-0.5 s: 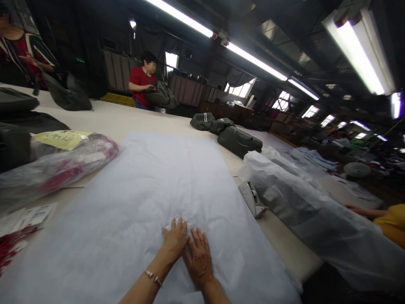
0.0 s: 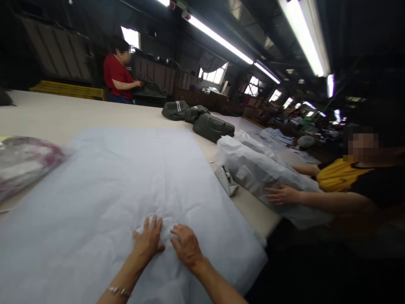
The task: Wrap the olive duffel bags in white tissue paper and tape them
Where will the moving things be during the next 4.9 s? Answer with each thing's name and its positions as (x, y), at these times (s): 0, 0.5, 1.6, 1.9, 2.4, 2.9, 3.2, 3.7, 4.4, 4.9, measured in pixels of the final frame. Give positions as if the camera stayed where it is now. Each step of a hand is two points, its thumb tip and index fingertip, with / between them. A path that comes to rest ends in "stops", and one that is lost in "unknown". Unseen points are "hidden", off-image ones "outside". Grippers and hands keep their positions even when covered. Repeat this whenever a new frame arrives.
white tissue paper sheet: (136, 207) (140, 197) (149, 212) (144, 213) (140, 214) (137, 211) (137, 207) (136, 207) (145, 220) (150, 220)
piece of clear tape: hidden hidden (195, 201) (162, 206) (165, 204) hidden hidden hidden hidden hidden
left hand: (155, 246)/(162, 221) (151, 248)/(163, 221) (157, 259)/(164, 222) (159, 260)/(165, 221) (160, 260)/(166, 221) (164, 254)/(159, 222) (164, 225)/(161, 202) (152, 265)/(157, 247) (170, 293)/(173, 286) (151, 258)/(150, 261)
right hand: (172, 240)/(170, 231) (239, 181)/(238, 184) (197, 194)/(197, 197) (159, 205)/(165, 205) (164, 201)/(173, 200) (156, 215)/(155, 200) (155, 189)/(156, 178) (183, 209)/(178, 204) (205, 293)/(191, 268) (212, 234)/(205, 247)

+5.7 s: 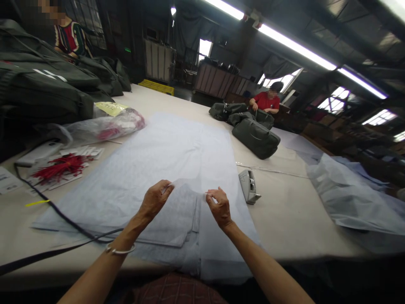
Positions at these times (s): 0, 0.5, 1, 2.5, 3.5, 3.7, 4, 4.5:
left hand: (173, 185)/(173, 189) (176, 192)/(175, 195) (176, 192)/(177, 192) (185, 213)/(186, 215) (173, 241)/(167, 252) (179, 231)/(183, 231) (174, 231)/(181, 232) (174, 239)/(178, 232)
right hand: (207, 195)/(206, 198) (195, 214)/(188, 215) (207, 200)/(207, 205) (197, 235)/(197, 235) (197, 237)/(189, 234) (196, 234)/(188, 233) (240, 194)/(238, 191) (257, 186)/(257, 188)

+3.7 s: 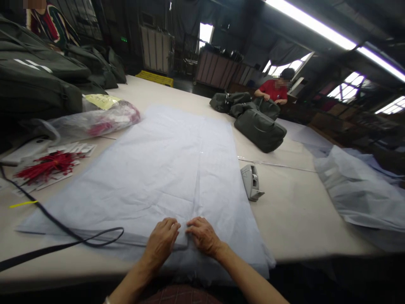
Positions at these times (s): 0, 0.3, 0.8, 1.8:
right hand: (193, 235)/(184, 233) (241, 192)/(240, 188) (261, 183)/(260, 184) (240, 210)/(241, 213)

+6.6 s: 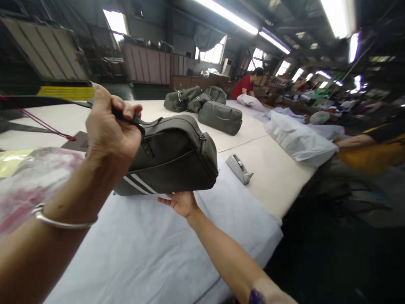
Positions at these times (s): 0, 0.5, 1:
olive duffel bag with white stripes: (168, 158) (163, 155) (152, 160)
left hand: (87, 82)/(109, 103) (157, 103)/(171, 117) (176, 125)/(182, 126)

